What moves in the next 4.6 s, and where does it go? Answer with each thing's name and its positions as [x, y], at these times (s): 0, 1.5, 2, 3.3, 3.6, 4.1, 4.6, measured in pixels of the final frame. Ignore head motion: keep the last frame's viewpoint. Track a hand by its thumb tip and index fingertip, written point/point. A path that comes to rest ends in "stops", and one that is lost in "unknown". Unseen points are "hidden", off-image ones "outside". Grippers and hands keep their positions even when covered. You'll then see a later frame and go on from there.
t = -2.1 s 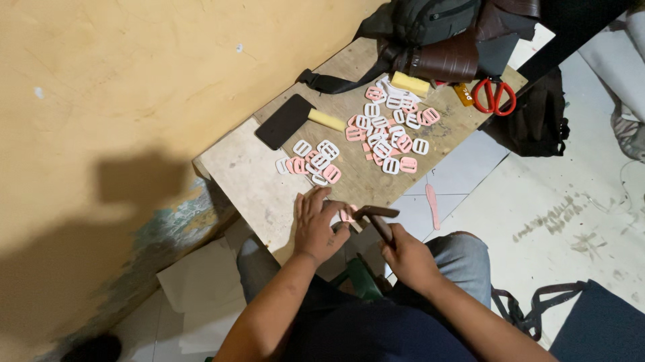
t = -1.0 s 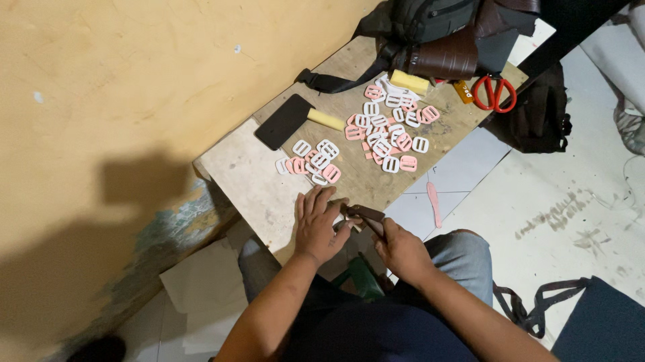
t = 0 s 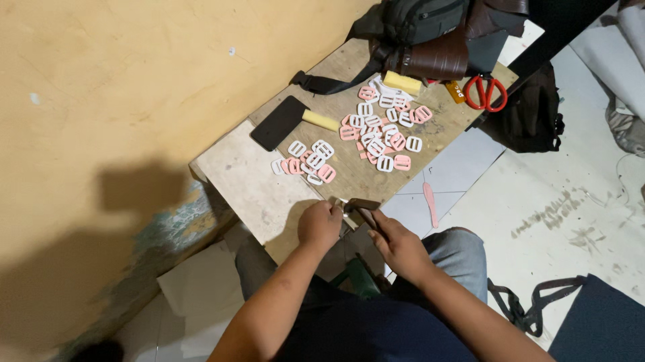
hammer with wooden handle: [367, 216] [367, 206] [381, 197] [385, 202] stops
pink and white slide buckle: [340, 206] [342, 207] [337, 212] [316, 159] stops
pink and white slide buckle: [402, 162] [402, 162] [402, 162] [402, 162] [401, 160] [368, 206] [359, 227]
left hand: [339, 204]/[333, 215] [348, 220]/[332, 195] [336, 203]/[327, 195] [344, 220]/[341, 209] [345, 220]/[341, 208] [350, 208]/[358, 204] [358, 231]/[362, 224]
right hand: [371, 235]/[373, 206] [371, 227]/[378, 203] [378, 219]/[387, 192] [393, 191]/[396, 182] [394, 158]/[404, 149] [365, 209]/[377, 205] [365, 224]/[363, 222]

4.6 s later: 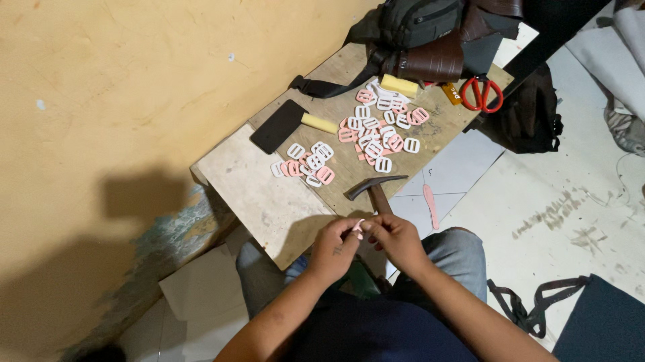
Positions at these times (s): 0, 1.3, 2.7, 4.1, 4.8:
hammer with wooden handle: [380, 200] [370, 221] stops
pink and white slide buckle: [359, 228] [345, 209] [345, 214] stops
left hand: [358, 233]/[361, 226] [346, 220]/[338, 203] [347, 223]/[342, 211] [347, 227]/[346, 212] [347, 227]/[348, 220]
right hand: [364, 225]/[363, 224] [370, 240]/[379, 228] [379, 240]/[388, 225] stops

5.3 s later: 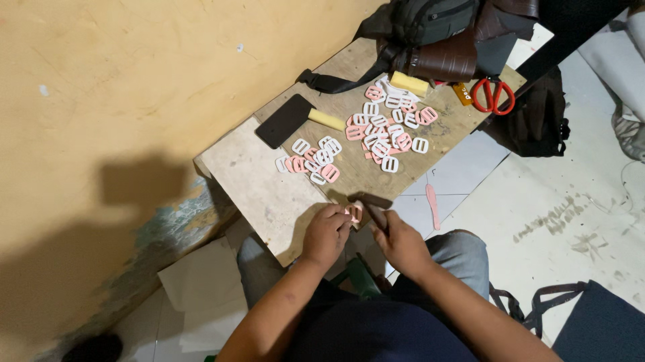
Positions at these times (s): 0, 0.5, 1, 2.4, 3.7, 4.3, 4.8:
hammer with wooden handle: [375, 211] [387, 213] [378, 227] [382, 222] [389, 205] stops
pink and white slide buckle: [354, 213] [355, 217] [349, 209] [354, 209] [345, 207] [328, 153] [328, 153]
left hand: [348, 222]/[349, 219] [351, 227]/[354, 217] [347, 205]/[343, 208] [346, 211]/[345, 203] [349, 207]/[341, 202] [345, 193]/[339, 191] [349, 208]/[339, 197]
right hand: [372, 229]/[386, 223] [380, 235]/[390, 235] [381, 246]/[390, 235] [381, 242]/[391, 234] [381, 218]/[382, 223] [380, 214]/[379, 221] [390, 176]/[400, 165]

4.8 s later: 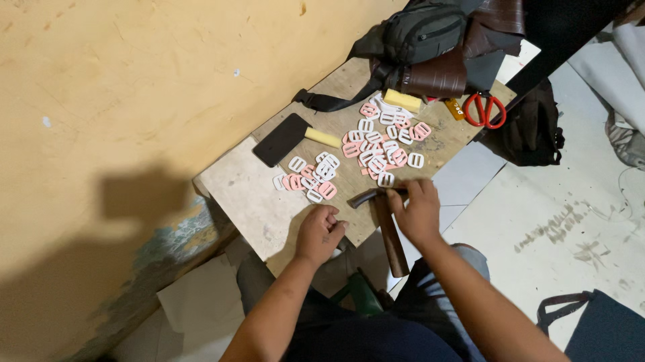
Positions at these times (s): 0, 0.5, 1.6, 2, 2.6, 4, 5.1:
hammer with wooden handle: [386, 221] [386, 221] [385, 213] [377, 235] [377, 237] [366, 228] [381, 236]
pink and white slide buckle: [385, 180] [378, 170] [356, 226] [348, 225] [350, 227] [344, 228] [349, 230]
left hand: [348, 223]/[337, 212] [345, 219]/[337, 211] [359, 236]/[350, 223] [351, 238]/[343, 225] [346, 238]/[343, 222] [349, 237]/[340, 226] [342, 231]/[346, 222]
right hand: [387, 190]/[396, 180] [376, 178]/[383, 173] [376, 230]/[381, 233] [380, 262]/[388, 245] [379, 256]/[386, 240] [368, 244]/[377, 233] [379, 255]/[390, 250]

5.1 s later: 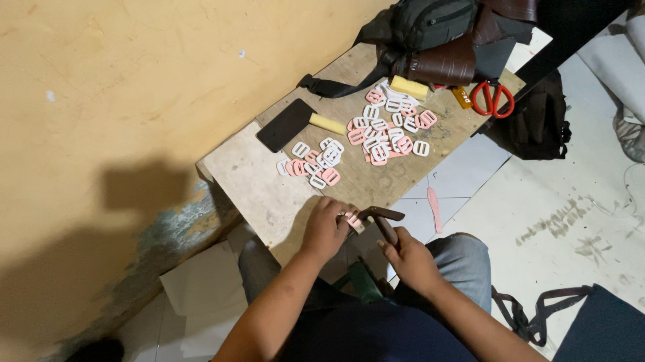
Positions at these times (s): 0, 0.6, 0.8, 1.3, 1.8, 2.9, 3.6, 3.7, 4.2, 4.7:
hammer with wooden handle: [383, 224] [383, 221] [378, 225] [372, 217] [383, 214] [365, 215] [372, 226] [371, 223] [364, 209] [374, 213]
right hand: [381, 243]/[391, 239] [382, 239]/[393, 235] [377, 242]/[388, 235] [375, 237]/[383, 228] [381, 236]/[390, 234] [373, 238]/[383, 227] [378, 244]/[390, 234] [376, 243]/[388, 236] [370, 230]/[384, 227] [379, 234]/[390, 228]

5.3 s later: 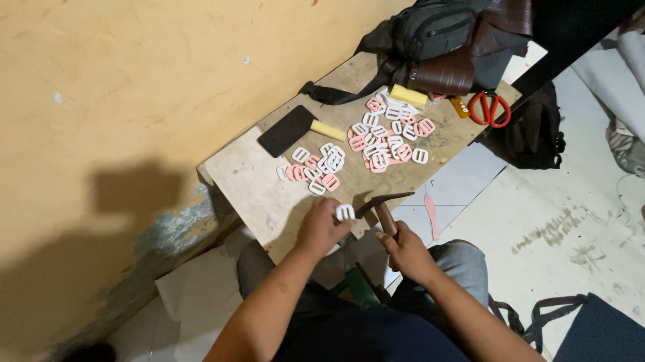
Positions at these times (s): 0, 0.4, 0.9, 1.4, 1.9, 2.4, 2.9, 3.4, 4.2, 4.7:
hammer with wooden handle: [385, 215] [392, 216] [384, 200] [384, 200] [384, 200] [391, 205] [374, 232] [393, 226] [374, 230] [380, 231]
pink and white slide buckle: [345, 212] [328, 173] stops
pink and white slide buckle: [379, 160] [379, 160] [379, 160] [379, 160] [354, 223] stops
left hand: [352, 221]/[339, 208] [353, 208]/[346, 190] [353, 225]/[347, 197] [353, 227]/[345, 202] [344, 226]/[345, 205] [353, 236]/[350, 212] [350, 234]/[348, 213] [352, 220]/[349, 214] [354, 238]/[347, 217] [352, 234]/[345, 217]
right hand: [379, 233]/[388, 239] [380, 228]/[385, 236] [388, 187]/[402, 186] [373, 158]/[381, 145] [366, 214]/[368, 201] [382, 227]/[393, 220] [381, 258]/[390, 247] [388, 249]/[397, 250] [379, 257]/[391, 247] [381, 255]/[393, 249]

